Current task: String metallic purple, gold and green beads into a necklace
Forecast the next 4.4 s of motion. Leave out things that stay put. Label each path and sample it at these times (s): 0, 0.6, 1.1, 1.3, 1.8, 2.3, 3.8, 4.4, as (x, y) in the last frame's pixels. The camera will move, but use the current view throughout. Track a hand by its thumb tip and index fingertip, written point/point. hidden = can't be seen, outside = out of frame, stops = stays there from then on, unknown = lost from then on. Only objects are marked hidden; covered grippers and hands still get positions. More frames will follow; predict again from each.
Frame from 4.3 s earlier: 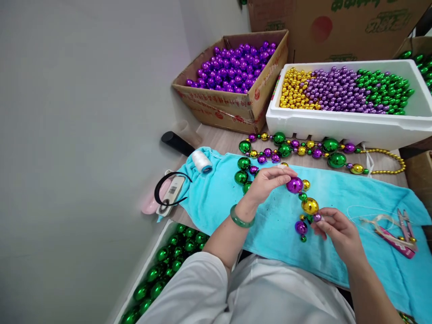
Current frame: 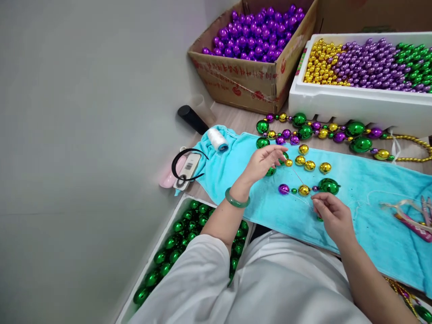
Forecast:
long beading needle: (298, 178) (293, 180) (291, 181) (292, 182) (296, 181) (298, 181) (288, 156) (305, 127)
small gold bead: (289, 163) (309, 200) (306, 200) (307, 200) (309, 197) (309, 196) hidden hidden
large green bead: hidden (266, 156) (269, 157) (270, 157) (286, 166) (286, 170) (288, 170) (293, 169)
left hand: (283, 154)/(286, 152) (263, 148)/(272, 154) (261, 149)/(274, 155) (262, 148)/(272, 154) (282, 163)/(282, 156) (287, 173)/(286, 157) (298, 140)/(303, 147) (306, 138)/(314, 137)
right hand: (314, 200)/(312, 201) (312, 206)/(310, 206) (310, 206)/(308, 207) (311, 206)/(309, 205) (313, 203)/(311, 203) (312, 202)/(311, 201) (302, 183)/(301, 174) (308, 166)/(307, 166)

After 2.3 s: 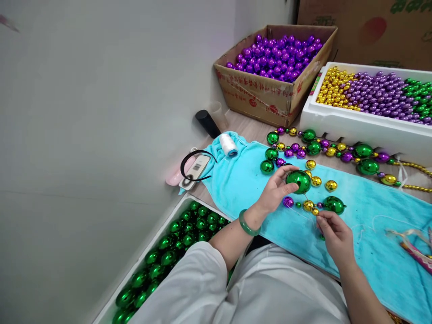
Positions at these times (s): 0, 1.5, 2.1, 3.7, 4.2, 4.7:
long beading needle: (304, 194) (302, 169) (318, 144) hidden (397, 239) (370, 194)
partly strung bead necklace: (319, 205) (319, 205) (319, 205) (308, 208) (304, 203) (301, 201)
small gold bead: (315, 212) hidden hidden hidden (281, 192) (281, 192)
large green bead: (298, 183) (302, 183) (305, 182) (278, 190) (275, 182) (275, 178)
left hand: (298, 185)/(297, 170) (314, 155)/(317, 163) (321, 154)/(326, 155) (287, 184)/(289, 186) (276, 171)/(279, 174) (269, 161)/(272, 164)
right hand: (317, 218)/(316, 217) (310, 197)/(309, 188) (318, 181)/(317, 181) unknown

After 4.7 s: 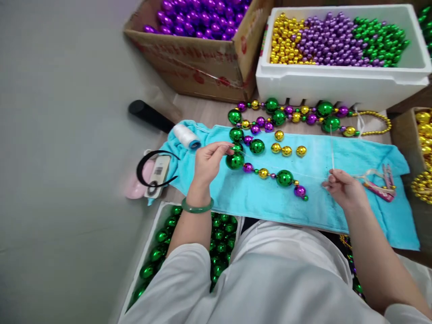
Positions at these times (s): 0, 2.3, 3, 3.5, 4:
long beading needle: (332, 151) hidden hidden (366, 128) (358, 143)
partly strung bead necklace: (273, 176) (287, 177) stops
large green bead: (235, 161) (239, 173) (247, 162) (247, 162) hidden
left hand: (228, 145)/(233, 146) (230, 168)/(233, 168) (237, 159)/(238, 158) (259, 87)/(264, 85) (331, 55)/(335, 57)

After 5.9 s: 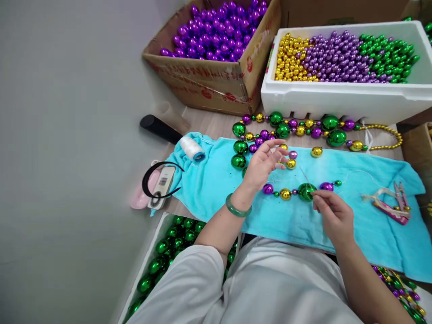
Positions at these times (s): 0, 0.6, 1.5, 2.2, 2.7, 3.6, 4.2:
long beading needle: (304, 175) (318, 173) (306, 178) (292, 172) (294, 174) (297, 173) (330, 159)
small light purple bead: (293, 155) (329, 194) (319, 193) (307, 191) (309, 192) (314, 190) (337, 179)
medium gold bead: hidden (292, 150) (280, 148) (260, 142) (260, 145) (278, 155) (333, 167)
left hand: (282, 152)/(283, 142) (296, 154)/(296, 143) (277, 146)/(279, 139) (256, 138)/(259, 134) (263, 148)/(258, 133) (284, 167)/(273, 138) (322, 109)/(324, 107)
right hand: (315, 198)/(311, 196) (332, 202)/(329, 200) (323, 203)/(321, 201) (312, 201)/(310, 199) (314, 202)/(311, 200) (318, 198)/(316, 195) (339, 186)/(335, 185)

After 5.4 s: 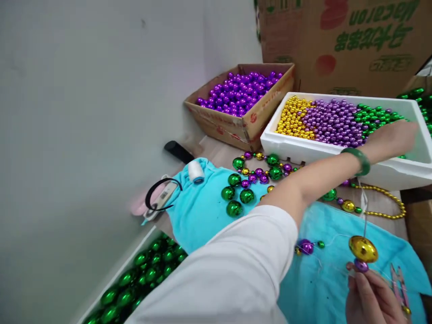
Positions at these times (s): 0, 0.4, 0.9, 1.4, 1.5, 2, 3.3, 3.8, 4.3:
long beading needle: (365, 225) (303, 224) (272, 218) (268, 219) (269, 218) (272, 221) (284, 215) (276, 216) (276, 216)
small light purple bead: (361, 265) (311, 248) (285, 249) (281, 246) (281, 247) (283, 244) (294, 242) (287, 240) (287, 240)
medium gold bead: (363, 248) (311, 227) (297, 228) (295, 226) (296, 226) (296, 224) (304, 225) (296, 222) (295, 222)
small green bead: hidden (284, 180) (254, 187) (248, 188) (248, 189) (244, 189) (284, 216) (275, 213) (275, 213)
medium purple bead: hidden hidden hidden hidden hidden hidden (260, 172) (258, 179) (257, 184)
left hand: (408, 139)/(412, 142) (282, 177)/(289, 177) (251, 184)/(253, 186) (244, 184)/(249, 186) (245, 185)/(250, 186) (242, 186)/(251, 187) (268, 183)/(271, 181) (250, 175)/(254, 178) (250, 182)/(254, 178)
right hand: (351, 274)/(358, 271) (310, 262)/(310, 257) (281, 261)/(282, 257) (276, 257)/(278, 255) (277, 258)/(278, 255) (280, 256)/(280, 253) (291, 255)/(292, 250) (284, 252)/(285, 250) (284, 252)/(285, 250)

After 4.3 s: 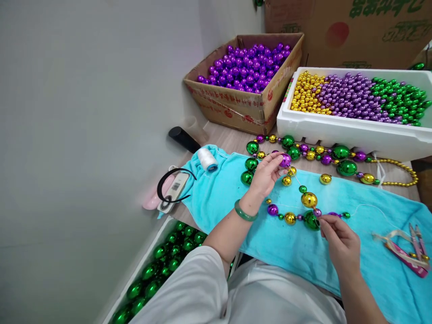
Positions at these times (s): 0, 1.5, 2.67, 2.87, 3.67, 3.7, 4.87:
long beading needle: (304, 192) (306, 190) (317, 189) (316, 183) (427, 152) outside (311, 195)
small light purple bead: (317, 212) (319, 211) (308, 233) stops
medium gold bead: (309, 200) (312, 201) (310, 229) stops
medium purple bead: (285, 161) (296, 174) (334, 222) stops
left hand: (284, 158)/(283, 155) (298, 187)/(290, 157) (332, 170)/(327, 176) (323, 161)/(322, 168) unknown
right hand: (320, 222)/(318, 220) (321, 217)/(319, 217) (313, 213)/(310, 214) (317, 213)/(315, 216) (398, 194)/(393, 197) (403, 193)/(397, 197) (330, 231)/(326, 223)

